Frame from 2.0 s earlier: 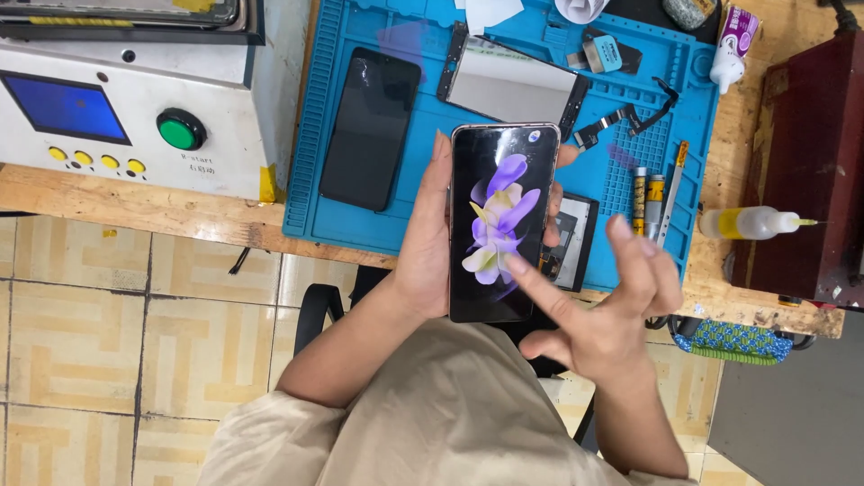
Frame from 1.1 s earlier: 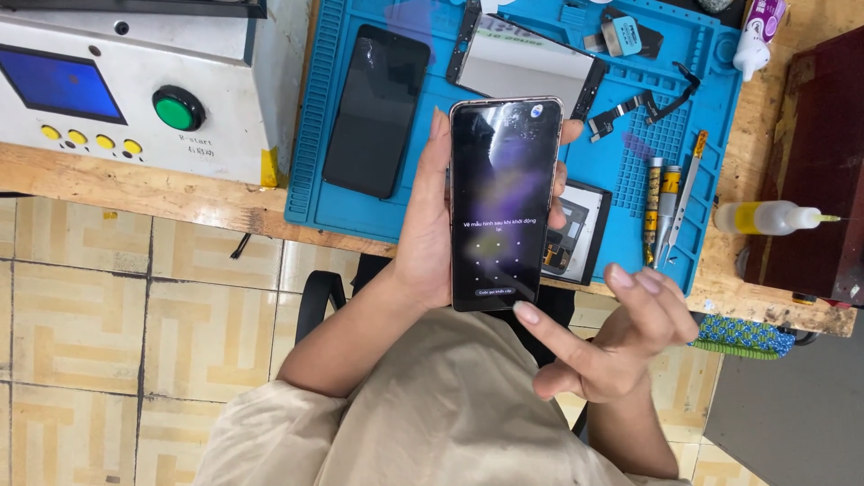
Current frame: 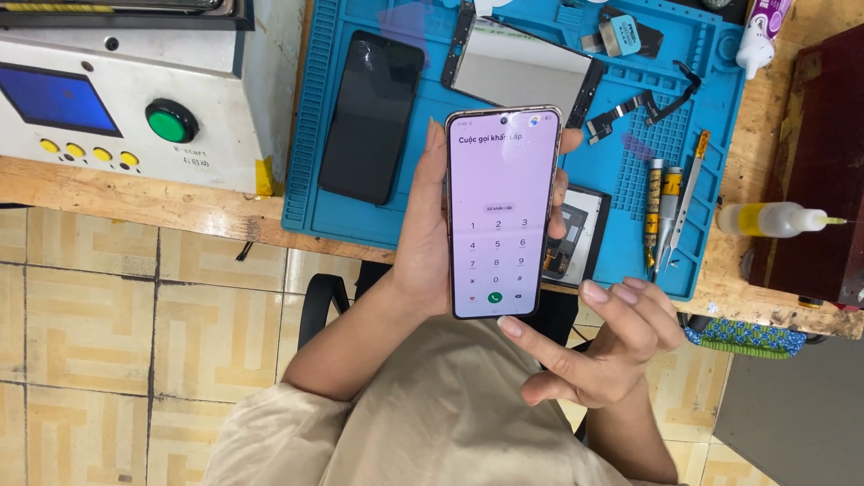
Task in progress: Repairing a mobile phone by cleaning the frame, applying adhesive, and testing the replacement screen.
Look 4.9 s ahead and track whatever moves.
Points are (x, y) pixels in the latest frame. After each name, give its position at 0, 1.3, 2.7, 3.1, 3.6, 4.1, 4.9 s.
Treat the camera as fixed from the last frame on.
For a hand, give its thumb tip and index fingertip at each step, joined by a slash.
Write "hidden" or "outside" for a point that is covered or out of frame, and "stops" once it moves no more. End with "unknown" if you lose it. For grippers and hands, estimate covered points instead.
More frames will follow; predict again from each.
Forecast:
rose-gold foldable phone: (499, 212) (505, 217) (604, 214) (566, 215) (578, 225) (588, 239) (608, 233)
left hand: (432, 125)/(574, 131) (433, 136)/(581, 132) (604, 237)/(580, 110) (531, 174)/(557, 95) (573, 222)/(542, 114) (586, 238)/(573, 142) (580, 324)/(571, 145)
right hand: (523, 412)/(510, 320) (629, 363)/(634, 274) (558, 273)/(599, 213) (545, 298)/(615, 215) (610, 287)/(628, 185) (629, 250)/(568, 202) (658, 216)/(547, 213)

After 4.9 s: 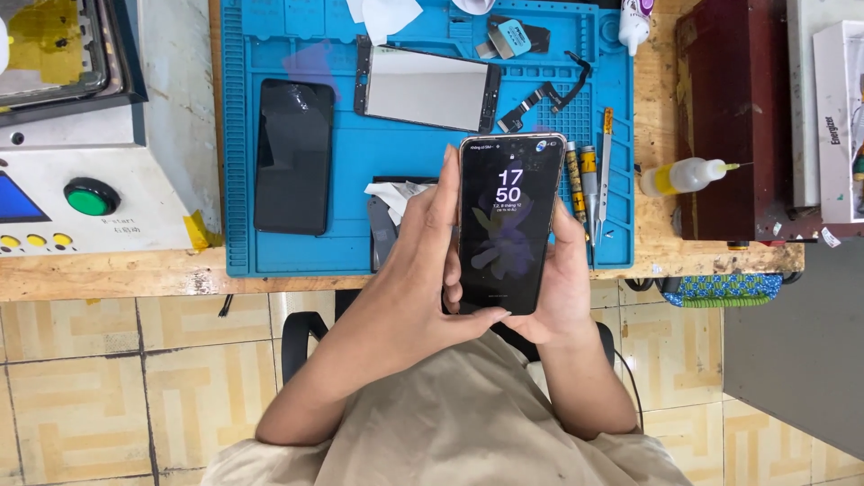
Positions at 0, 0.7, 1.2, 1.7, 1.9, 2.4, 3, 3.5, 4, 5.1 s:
rose-gold foldable phone: (508, 224) (506, 228) (511, 230) (646, 247) (646, 266) (649, 271) (578, 268) (602, 288) (594, 311) (624, 321)
black box tray with phone parts and tissue: (398, 223) (398, 223) (398, 223) (464, 237) (463, 237) (461, 213) outside (329, 20) (297, 26) (297, 26)
black-framed glass screen panel: (427, 86) (427, 86) (427, 86) (427, 86) (427, 86) (427, 86) (427, 86) (427, 86) (451, 95) outside
left hand: (504, 313)/(448, 153) (488, 246)/(455, 153) (475, 243)/(456, 156) (450, 292)/(486, 184) (447, 290)/(493, 179) (452, 273)/(493, 149) (317, 76)/outside (358, 113)/outside (447, 136)/(495, 56) (655, 10)/outside
right hand: (551, 200)/(453, 217) (554, 206)/(462, 196) (555, 203)/(462, 202) (698, 252)/(584, 216) (702, 270)/(609, 218) (711, 265)/(611, 219) (652, 245)/(528, 248) (680, 270)/(547, 266) (651, 285)/(544, 307) (685, 295)/(568, 329)

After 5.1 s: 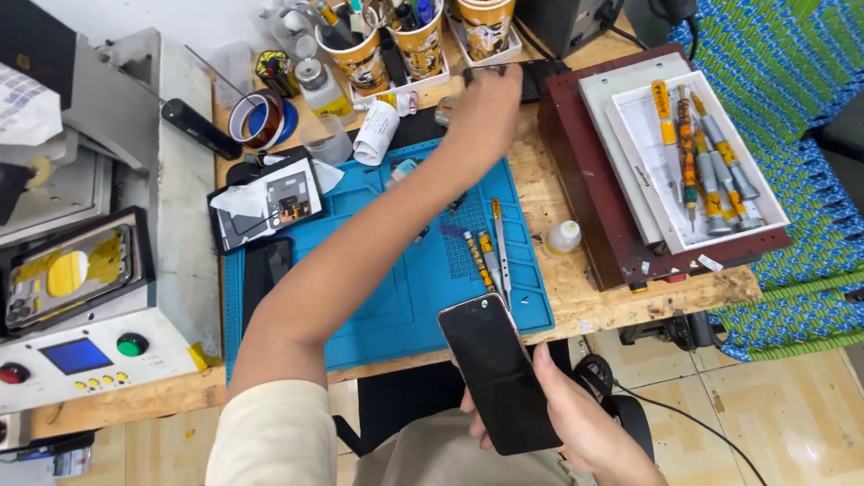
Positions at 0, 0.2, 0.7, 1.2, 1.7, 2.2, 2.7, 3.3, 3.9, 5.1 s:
rose-gold foldable phone: (501, 374) (487, 373) (458, 385) (444, 379) (448, 385) (395, 309) (279, 315) (318, 288) (346, 285) (358, 259)
black smartphone: (266, 277) (266, 277) (266, 277) (266, 277) (266, 277) (266, 277) (266, 277) (266, 277) (266, 277) (266, 306)
purple and white glue tube: hidden hidden (395, 99) (171, 41) (408, 92) (336, 131) hidden hidden hidden hidden
left hand: (505, 121)/(508, 91) (497, 129)/(503, 104) (377, 133)/(382, 77) (194, 74)/(133, 45) (388, 109)/(397, 59) (308, 291)/(322, 249) (319, 328)/(302, 278) (364, 309)/(313, 276) (394, 290)/(322, 264) (261, 337)/(211, 298)
right hand: (539, 340)/(462, 390) (529, 336)/(452, 371) (501, 338)/(431, 361) (484, 338)/(420, 361) (489, 348)/(426, 374) (445, 288)/(398, 305) (309, 301)/(327, 244) (402, 312)/(409, 251) (423, 342)/(430, 267) (309, 338)/(297, 311)

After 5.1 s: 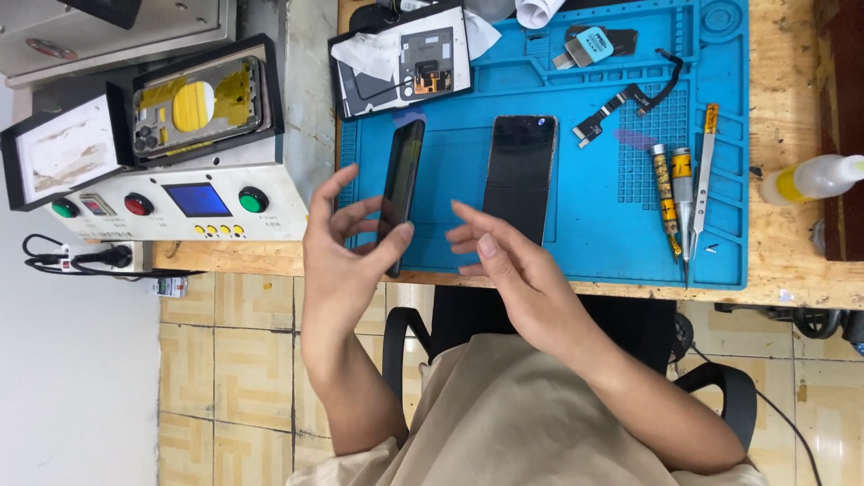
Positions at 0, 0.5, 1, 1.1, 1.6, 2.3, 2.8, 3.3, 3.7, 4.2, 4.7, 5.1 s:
black smartphone: (401, 189) (530, 213) (552, 274) (553, 275) (558, 274) (554, 275) (551, 292) (542, 305) stops
left hand: (411, 226)/(356, 167) (537, 271)/(470, 172) (558, 227)/(552, 183) (560, 229)/(555, 185) (560, 226)/(559, 184) (560, 229)/(558, 187) (555, 257)/(552, 213) (550, 268)/(545, 228) stops
right hand: (484, 242)/(456, 204) (590, 218)/(504, 201) (619, 259)/(521, 282) (620, 261)/(527, 289) (640, 254)/(535, 292) (637, 256)/(523, 272) (639, 288)/(536, 314) (629, 306)/(534, 257) (636, 308)/(533, 260) (644, 304)/(527, 271) (651, 291)/(538, 320) (631, 279)/(537, 325)

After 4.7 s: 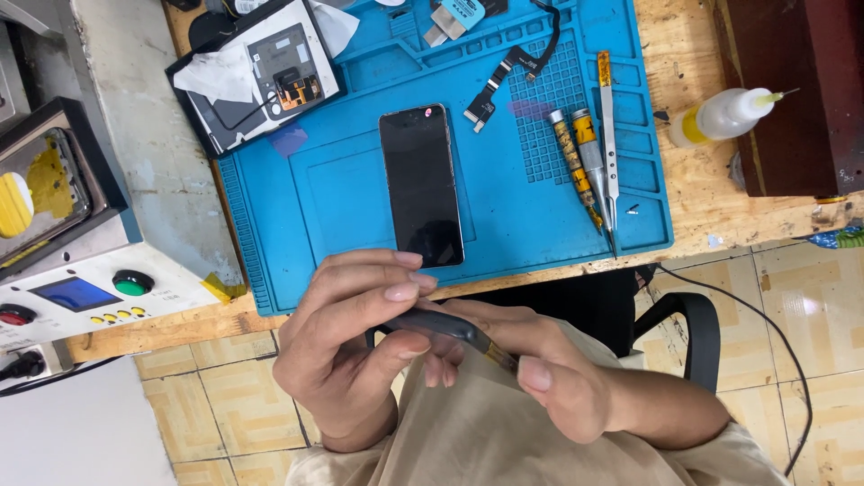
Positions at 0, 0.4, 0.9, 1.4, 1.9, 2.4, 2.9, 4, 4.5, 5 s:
black smartphone: (452, 343) (455, 340) (461, 334) (460, 332) (461, 333) (464, 329) (465, 333) (467, 337) (470, 336) (352, 150)
left hand: (420, 341)/(405, 289) (420, 337)/(407, 284) (421, 321)/(408, 274) (426, 319)/(407, 271) (424, 319)/(408, 273) (426, 317)/(410, 266) (431, 319)/(412, 270) (432, 325)/(418, 272) (437, 323)/(421, 273) (185, 125)/(221, 12)
right hand: (526, 358)/(439, 379) (511, 335)/(441, 384) (524, 326)/(433, 367) (516, 321)/(445, 377) (528, 323)/(441, 378) (518, 332)/(450, 378) (525, 333)/(450, 381) (527, 335)/(455, 386) (519, 325)/(447, 372) (407, 94)/(295, 148)

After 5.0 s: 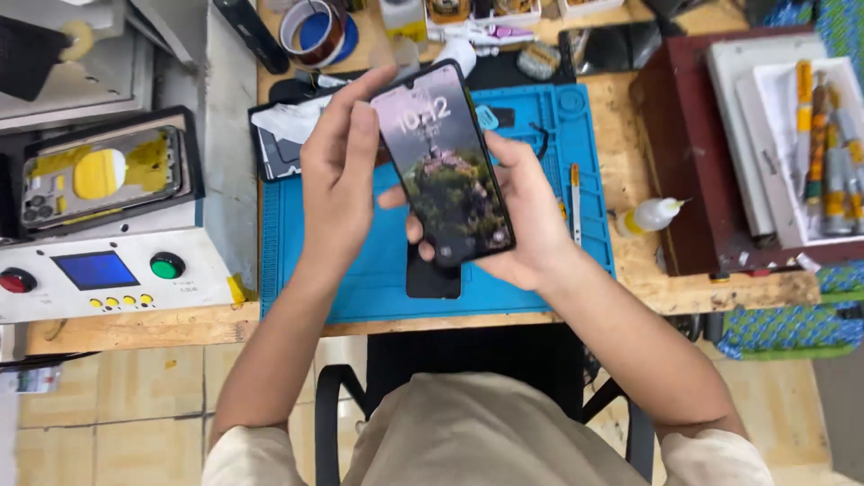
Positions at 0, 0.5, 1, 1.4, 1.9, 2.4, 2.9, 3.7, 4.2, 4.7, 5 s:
black smartphone: (443, 162) (457, 126) (467, 144) (464, 141) (464, 141) (464, 140) (464, 145) stops
left hand: (370, 121)/(392, 75) (404, 124)/(405, 81) (416, 141)/(427, 97) (418, 138)/(427, 93) (416, 138)/(429, 94) (417, 139)/(429, 95) (422, 142)/(439, 101) (420, 144)/(435, 109) (418, 148)/(431, 117) (420, 140)/(438, 106) (419, 142)/(436, 107)
right hand: (486, 136)/(397, 158) (478, 87)/(419, 116) (504, 112)/(439, 130) (502, 116)/(442, 119) (506, 117)/(442, 116) (509, 117)/(436, 127) (508, 130)/(431, 137) (491, 142)/(450, 187) (493, 142)/(445, 181) (491, 140)/(449, 186) (499, 137)/(440, 172)

